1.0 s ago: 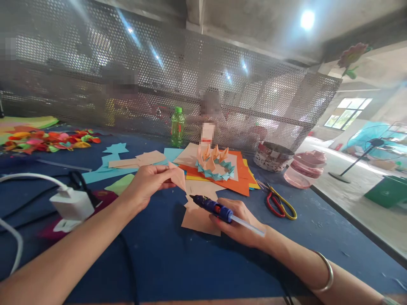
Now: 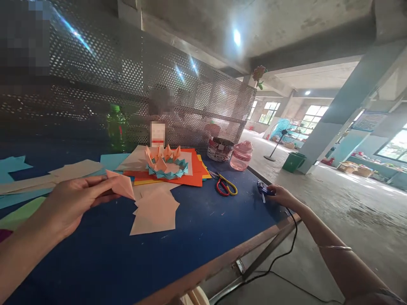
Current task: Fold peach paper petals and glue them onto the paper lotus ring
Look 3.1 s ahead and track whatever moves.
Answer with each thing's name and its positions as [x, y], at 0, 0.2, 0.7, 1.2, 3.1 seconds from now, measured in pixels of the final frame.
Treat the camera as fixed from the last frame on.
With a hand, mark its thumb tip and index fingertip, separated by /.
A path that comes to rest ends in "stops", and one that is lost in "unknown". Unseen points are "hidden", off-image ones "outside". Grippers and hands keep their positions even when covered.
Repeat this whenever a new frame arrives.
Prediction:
folded peach paper petal: [122, 186] [124, 186] [118, 184] [115, 182] [147, 220]
blue and peach paper lotus ring: [166, 164] [166, 164] [166, 164] [164, 166] [127, 216]
left hand: [122, 183]/[122, 182] [121, 184]/[123, 182] [124, 179]/[120, 180] [118, 177]/[120, 177] [144, 217]/[148, 224]
right hand: [263, 196]/[265, 194] [267, 198]/[266, 193] [188, 182]/[184, 171] [166, 180]/[167, 177] [157, 239]/[160, 248]

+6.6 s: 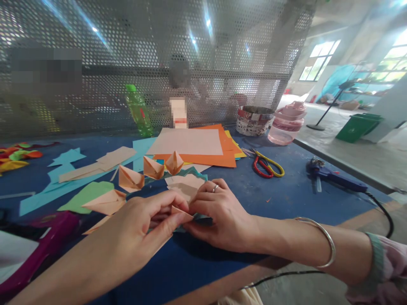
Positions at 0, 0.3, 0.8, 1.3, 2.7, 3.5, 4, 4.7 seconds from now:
folded peach paper petal: [181, 213] [182, 211] [153, 221] hidden [159, 217] stops
blue and peach paper lotus ring: [153, 191] [154, 191] [161, 199] [169, 194] stops
left hand: [188, 214]/[188, 222] [186, 216]/[191, 210] unknown
right hand: [188, 223]/[191, 219] [188, 222]/[189, 218] [180, 231]/[184, 211] [177, 222]/[185, 216] [187, 217]/[187, 222] [180, 235]/[182, 228] [181, 229]/[185, 227] [178, 241]/[177, 212]

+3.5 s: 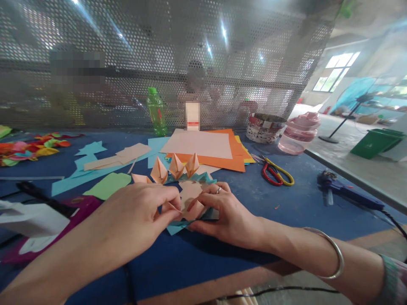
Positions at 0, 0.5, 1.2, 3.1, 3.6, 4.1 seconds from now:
blue and peach paper lotus ring: [180, 190] [180, 189] [180, 190] [182, 189] [182, 197] [181, 198]
left hand: [176, 209]/[170, 220] [175, 209]/[168, 221] [177, 209]/[171, 219] [179, 215]/[181, 223] [152, 167]/[151, 167] unknown
right hand: [191, 228]/[193, 222] [192, 223]/[195, 222] [188, 234]/[189, 207] [189, 230]/[190, 228] [213, 174]/[208, 174] [208, 181]/[215, 189]

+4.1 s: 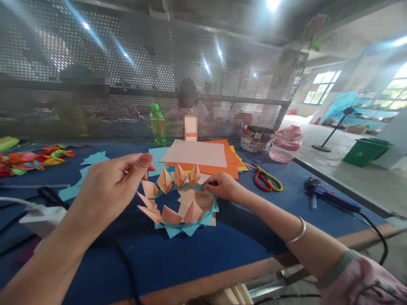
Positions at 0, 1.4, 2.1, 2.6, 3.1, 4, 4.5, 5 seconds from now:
blue and peach paper lotus ring: [180, 203] [210, 159] stops
peach paper square: [201, 208] [197, 210] [195, 209] [195, 209] [195, 209] [194, 194] [192, 184] [198, 179]
right hand: [205, 187]/[211, 195] [196, 205]/[200, 196] [194, 216]/[205, 201] [202, 209]/[202, 199] [203, 208]/[201, 196] [202, 192]/[205, 193] [206, 194]/[201, 179] [205, 182]/[215, 188]

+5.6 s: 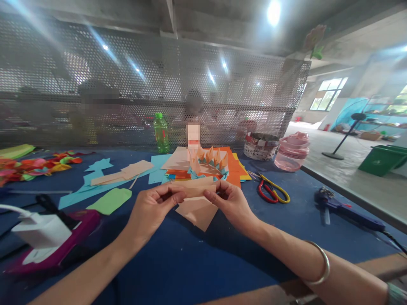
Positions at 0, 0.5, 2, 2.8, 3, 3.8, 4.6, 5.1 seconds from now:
peach paper square: [193, 189] [194, 193] [191, 200] [191, 201] [191, 200] [189, 196] [190, 201] [191, 200]
left hand: [189, 194]/[187, 193] [190, 194]/[180, 190] [195, 203]/[193, 202] [196, 208]/[192, 205] [196, 208]/[192, 204] [192, 203]/[187, 201] [195, 209]/[190, 207] [195, 209]/[188, 201]
right hand: [205, 191]/[214, 198] [204, 191]/[216, 197] [202, 196]/[208, 200] [202, 197]/[208, 202] [198, 204]/[204, 201] [199, 202]/[205, 190] [196, 210]/[200, 191] [198, 207]/[202, 189]

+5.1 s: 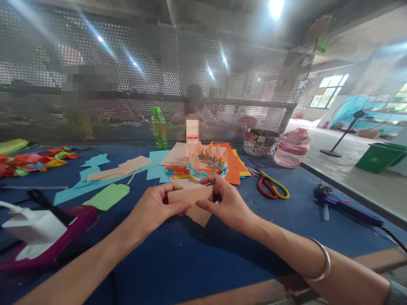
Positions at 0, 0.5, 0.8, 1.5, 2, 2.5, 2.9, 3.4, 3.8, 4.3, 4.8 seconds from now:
peach paper square: [190, 196] [195, 189] [197, 186] [193, 192] [191, 192] [188, 200] [187, 205] [183, 215] [190, 202] [195, 209] [194, 212]
left hand: [194, 204]/[187, 197] [188, 198]/[180, 194] [183, 192]/[174, 187] [191, 201]/[186, 189] [189, 198]/[185, 190] [188, 192]/[189, 194] [192, 201]/[191, 195] [194, 209]/[193, 191] [185, 202]/[186, 182] [177, 214]/[196, 225] [176, 216]/[194, 226]
right hand: [197, 203]/[201, 185] [202, 195]/[206, 179] [206, 189]/[210, 176] [201, 198]/[204, 182] [208, 191]/[208, 178] [211, 193]/[204, 182] [209, 195]/[201, 186] [198, 218]/[179, 215] [206, 205]/[204, 211] [205, 220]/[201, 220] [199, 213]/[207, 217]

